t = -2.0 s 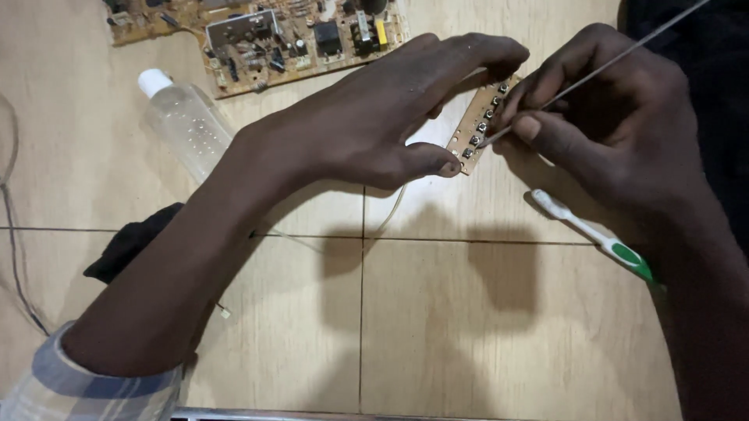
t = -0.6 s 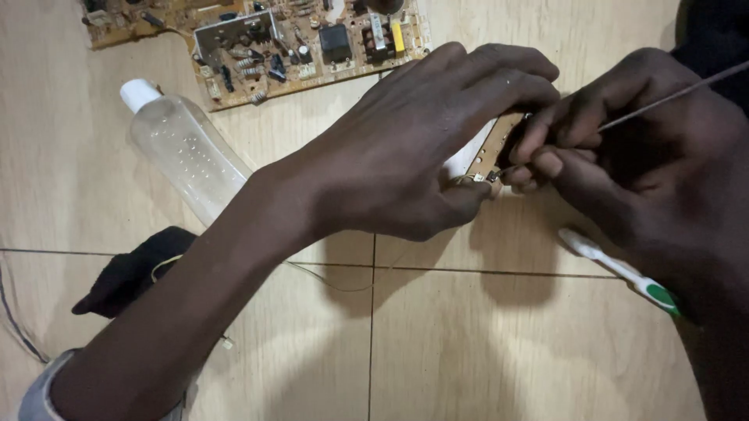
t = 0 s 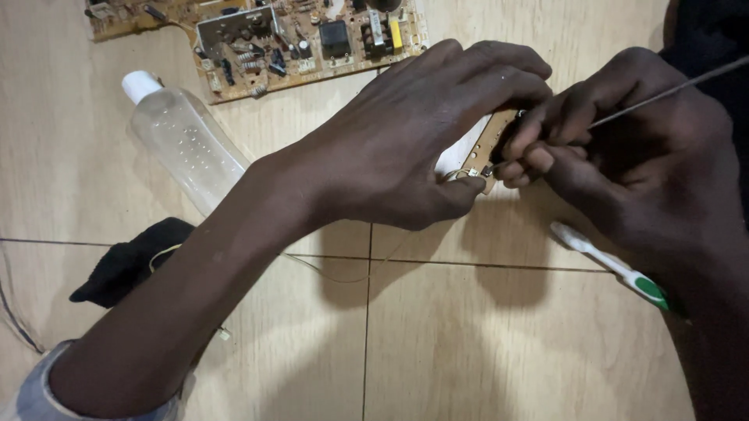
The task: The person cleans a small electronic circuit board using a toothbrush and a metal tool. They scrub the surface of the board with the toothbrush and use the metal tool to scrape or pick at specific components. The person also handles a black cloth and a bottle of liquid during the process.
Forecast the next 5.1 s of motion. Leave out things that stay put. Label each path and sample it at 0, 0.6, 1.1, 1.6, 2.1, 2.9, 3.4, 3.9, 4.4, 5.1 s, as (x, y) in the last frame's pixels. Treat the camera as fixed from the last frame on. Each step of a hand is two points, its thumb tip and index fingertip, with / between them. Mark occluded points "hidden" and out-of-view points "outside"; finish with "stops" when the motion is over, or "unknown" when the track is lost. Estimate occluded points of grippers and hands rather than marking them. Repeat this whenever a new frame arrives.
thin metal rod tool: (620, 112) (625, 112) (624, 110) (619, 113) (614, 120) (625, 164) stops
left hand: (465, 189)/(543, 105) (452, 185)/(543, 108) (466, 185)/(548, 107) (471, 185)/(553, 104) (473, 189)/(555, 102) (480, 189)/(513, 101) (470, 186)/(515, 101) (466, 185)/(509, 98) (474, 195)/(509, 102) (470, 192)/(503, 101)
right hand: (521, 141)/(571, 147) (519, 141)/(571, 148) (514, 141)/(559, 161) (522, 135)/(572, 167) (527, 143)/(582, 142) (582, 173)/(532, 178) (560, 187)/(548, 213) (562, 187)/(542, 195) (571, 185)/(540, 194) (553, 191)/(533, 191)

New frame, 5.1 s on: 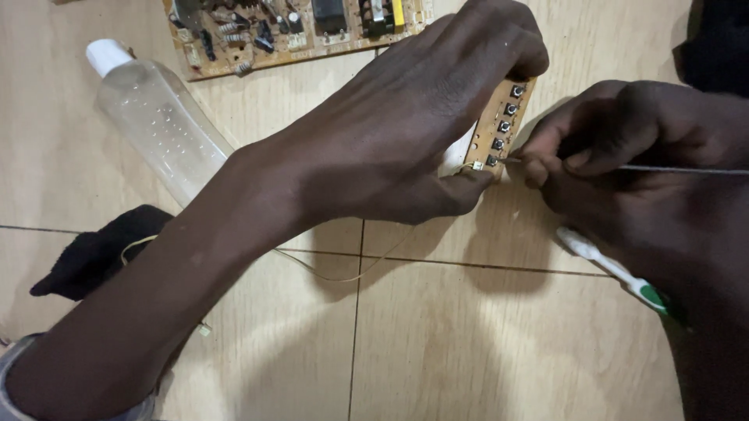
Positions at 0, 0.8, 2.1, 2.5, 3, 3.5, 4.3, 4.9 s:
right hand: (558, 187)/(538, 187) (589, 174)/(549, 194) (523, 179)/(582, 187) (525, 159)/(600, 190) (523, 177)/(582, 180) (523, 171)/(598, 183) (518, 158)/(582, 193) (529, 158)/(533, 180)

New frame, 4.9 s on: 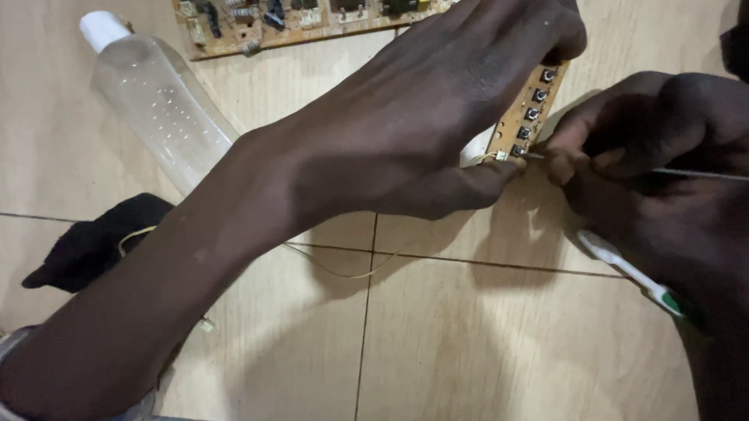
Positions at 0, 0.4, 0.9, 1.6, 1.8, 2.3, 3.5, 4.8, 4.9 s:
small circuit board with push buttons: (529, 108) (525, 108) (524, 110) (533, 113) (541, 114) (543, 104) stops
thin metal rod tool: (659, 170) (656, 165) (656, 166) (683, 108) (706, 77) (694, 86) (687, 94) (710, 73) (703, 73)
left hand: (503, 177)/(559, 79) (499, 178)/(557, 77) (497, 179)/(557, 82) (521, 185)/(561, 78) (532, 192)/(583, 47) (545, 179)/(567, 62) (548, 184)/(570, 64) (537, 185)/(571, 62) (535, 189)/(573, 57)
right hand: (552, 153)/(556, 176) (546, 143)/(591, 192) (534, 140)/(550, 162) (607, 135)/(610, 126) (663, 92)/(655, 60) (629, 112)/(639, 98) (599, 103)/(605, 112) (588, 107)/(589, 129) (593, 107)/(591, 130)

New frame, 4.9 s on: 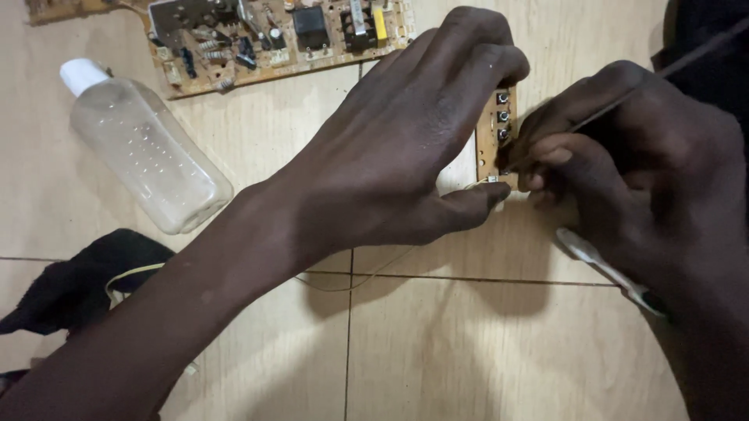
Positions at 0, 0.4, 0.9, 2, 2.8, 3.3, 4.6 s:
thin metal rod tool: (627, 92) (631, 96) (630, 87) (623, 93) (619, 105) (620, 103) (670, 71)
left hand: (500, 203)/(514, 83) (492, 206)/(515, 83) (488, 203)/(518, 85) (490, 207)/(518, 87) (487, 206)/(520, 86) (488, 206)/(517, 91) (477, 204)/(522, 74)
right hand: (540, 125)/(541, 146) (532, 127)/(529, 151) (546, 115)/(543, 140) (543, 117)/(531, 147) (533, 124)/(527, 155) (538, 122)/(529, 156) (540, 120)/(523, 163)

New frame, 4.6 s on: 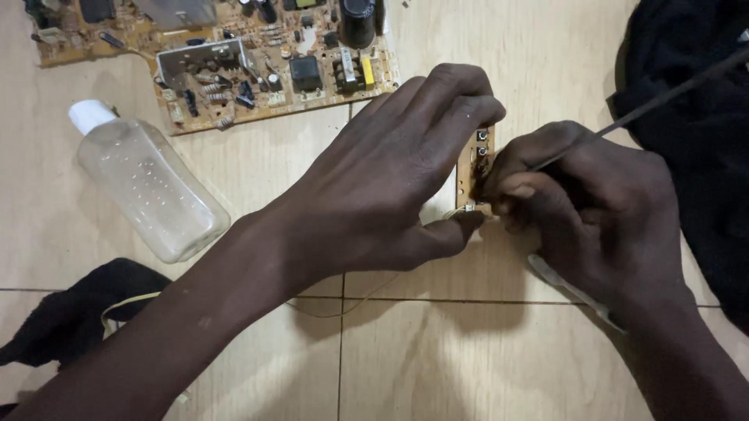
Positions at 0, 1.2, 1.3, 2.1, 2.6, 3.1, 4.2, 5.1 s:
thin metal rod tool: (617, 124) (629, 121) (625, 124) (607, 137) (604, 130) (588, 143) (594, 137) (596, 137)
right hand: (512, 161)/(499, 197) (507, 175)/(502, 196) (509, 167)/(500, 193) (508, 171)/(504, 200) (535, 149)/(534, 164) (526, 156)/(507, 172) (518, 150)/(508, 184) (517, 151)/(500, 181)

